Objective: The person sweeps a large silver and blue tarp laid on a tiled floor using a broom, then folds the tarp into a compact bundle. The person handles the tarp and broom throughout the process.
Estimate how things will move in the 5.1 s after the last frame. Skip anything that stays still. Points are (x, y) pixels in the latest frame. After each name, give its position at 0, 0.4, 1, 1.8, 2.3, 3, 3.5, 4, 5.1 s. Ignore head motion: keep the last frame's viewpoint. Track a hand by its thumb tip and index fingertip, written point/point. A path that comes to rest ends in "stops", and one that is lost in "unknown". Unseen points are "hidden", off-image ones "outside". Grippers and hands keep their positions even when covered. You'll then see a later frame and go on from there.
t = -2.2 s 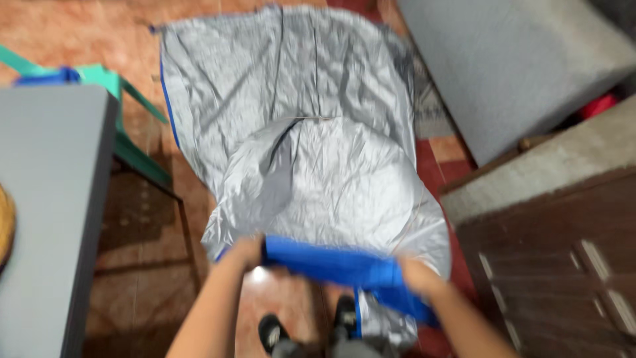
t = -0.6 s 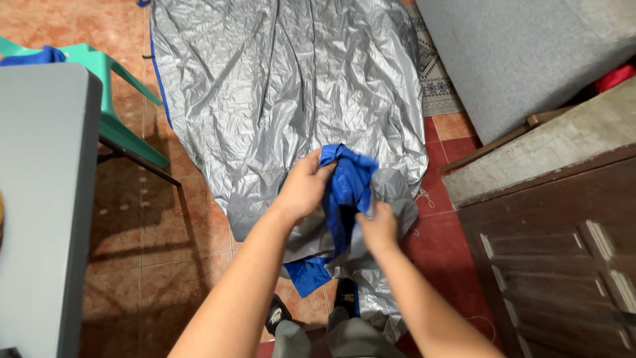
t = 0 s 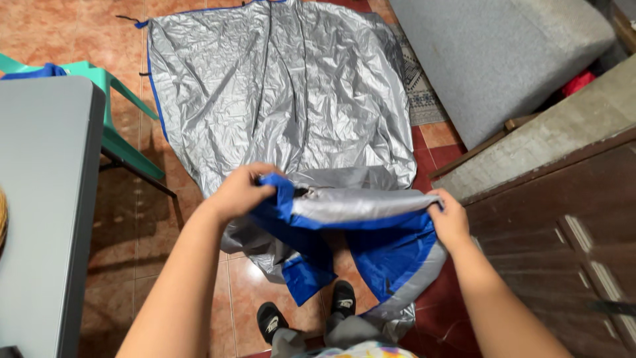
large silver and blue tarp: (303, 144) (306, 166) (311, 176) (355, 226) (346, 219) (343, 232) (316, 211) (317, 205) (317, 215)
left hand: (272, 190)/(283, 181) (295, 245)/(305, 238) (295, 259)/(306, 247) (385, 322)/(380, 309) (369, 332)/(366, 290) (436, 309)/(435, 300) (348, 308)/(348, 294) (292, 233)/(278, 220) (345, 277)/(316, 256)
right hand: (428, 203)/(428, 195) (423, 246)/(419, 211) (354, 322)/(359, 312) (374, 326)/(396, 282) (384, 304)/(374, 295) (472, 282)/(457, 248) (367, 271)/(363, 265) (410, 330)/(406, 334) (409, 289)/(392, 270)

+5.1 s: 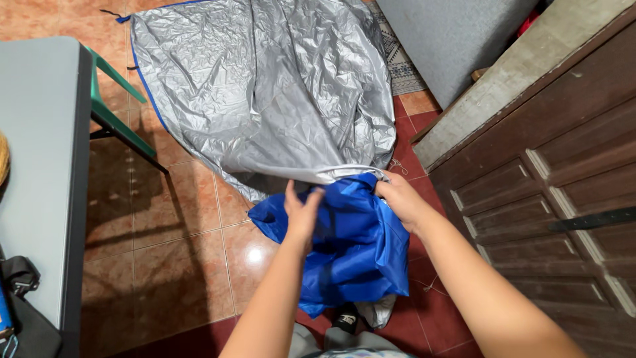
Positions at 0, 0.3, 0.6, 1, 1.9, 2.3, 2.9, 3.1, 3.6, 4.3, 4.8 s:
large silver and blue tarp: (288, 134) (293, 141) (291, 141) (296, 140) (292, 137) (302, 134) (284, 119) (294, 130) (292, 124) (280, 150) (300, 179)
left hand: (318, 191)/(293, 181) (337, 195)/(328, 199) (335, 251)/(332, 236) (316, 188)/(307, 192) (362, 213)/(357, 189) (283, 169)/(290, 156) (265, 146)/(264, 171) (301, 159)/(304, 166) (297, 143)/(296, 141) (304, 190)/(287, 170) (291, 223)/(283, 217)
right hand: (371, 188)/(356, 176) (389, 172)/(397, 164) (385, 180)/(391, 166) (398, 199)/(392, 184) (373, 185)/(362, 184) (405, 188)/(400, 170) (404, 140)/(383, 136) (410, 166)/(381, 166) (399, 218)/(403, 159) (320, 165)/(319, 158) (397, 271)/(408, 267)

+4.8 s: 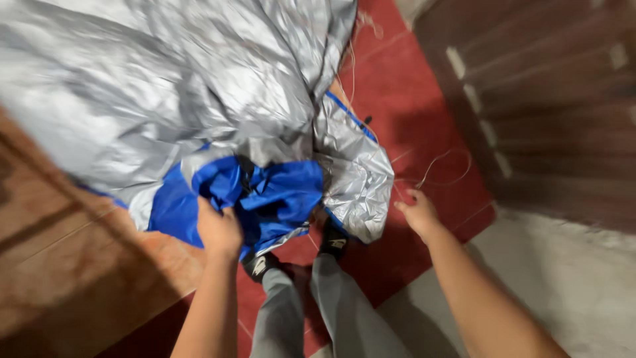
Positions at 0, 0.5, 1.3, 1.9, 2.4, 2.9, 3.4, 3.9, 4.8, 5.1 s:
large silver and blue tarp: (214, 114) (264, 165) (225, 93) outside hidden hidden outside hidden hidden hidden
left hand: (226, 199)/(210, 190) (277, 185)/(273, 169) (312, 179)/(276, 128) unknown
right hand: (396, 202)/(408, 189) (364, 189)/(391, 173) (315, 166)/(307, 147) (293, 110)/(407, 70) unknown

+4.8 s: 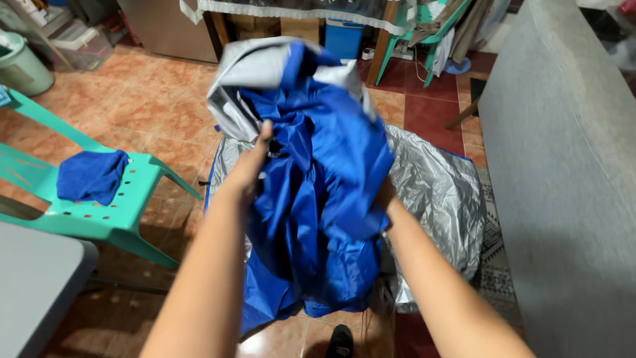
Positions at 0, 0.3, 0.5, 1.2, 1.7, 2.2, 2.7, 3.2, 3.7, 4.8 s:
large silver and blue tarp: (323, 199) (334, 177) (332, 153) (329, 85) (332, 66) (342, 48) (328, 34) (340, 6) (348, 8) (344, 28)
left hand: (262, 131)/(280, 144) (321, 216)/(276, 162) (331, 147)/(324, 132) (319, 40)/(316, 46) (349, 75)/(344, 60) outside (354, 49)/(352, 44) outside (359, 17)/outside (299, 4)/(314, 19)
right hand: (352, 163)/(345, 158) (349, 109)/(341, 111) (329, 100)/(324, 100) (345, 107)/(350, 103) (351, 35)/(351, 27) (359, 61)/(373, 53) (363, 4)/(359, 10) (347, 30)/(379, 7) outside (372, 16)/(374, 19)

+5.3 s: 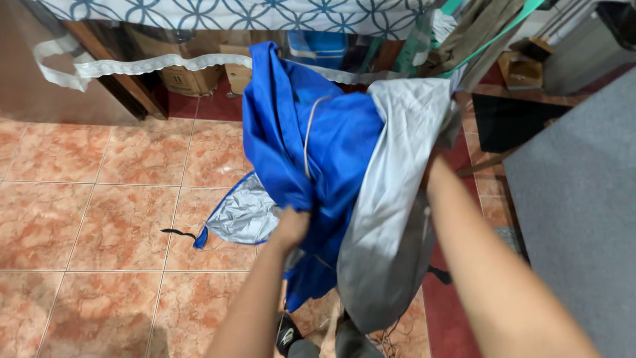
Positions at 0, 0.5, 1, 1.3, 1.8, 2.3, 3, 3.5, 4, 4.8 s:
large silver and blue tarp: (343, 184) (337, 218) (362, 267) (375, 324) (361, 335) outside outside outside outside outside
left hand: (308, 199)/(303, 193) (303, 230)/(299, 221) (333, 287)/(309, 256) (344, 309)/(332, 286) (256, 309)/(311, 309) (331, 352)/(325, 310) (276, 355)/(293, 333) outside outside outside
right hand: (408, 133)/(411, 130) (328, 290)/(347, 250) (346, 275)/(338, 264) (352, 264)/(335, 250) (320, 329)/(361, 298) (367, 289)/(358, 264) outside/(377, 349) outside outside outside

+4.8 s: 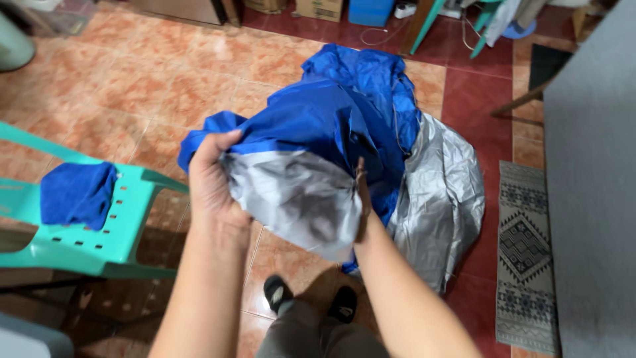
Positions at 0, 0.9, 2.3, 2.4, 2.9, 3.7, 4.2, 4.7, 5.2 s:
large silver and blue tarp: (348, 159) (312, 172) (327, 206) (326, 204) (313, 167) (356, 194) (353, 196) (369, 214) (357, 205)
left hand: (237, 133)/(245, 125) (219, 168)/(228, 160) (264, 100)/(300, 106) (249, 87)/(295, 88) (69, 94)/(152, 64) (324, 165)/(339, 166) (262, 129)/(285, 128) (343, 201)/(339, 196) (322, 172)/(313, 161)
right hand: (327, 166)/(314, 170) (310, 204)/(325, 179) (406, 220)/(436, 201) (356, 245)/(376, 229) (415, 168)/(411, 170) (442, 166)/(451, 150) (440, 212)/(441, 198) (450, 155)/(450, 146) (336, 236)/(375, 218)

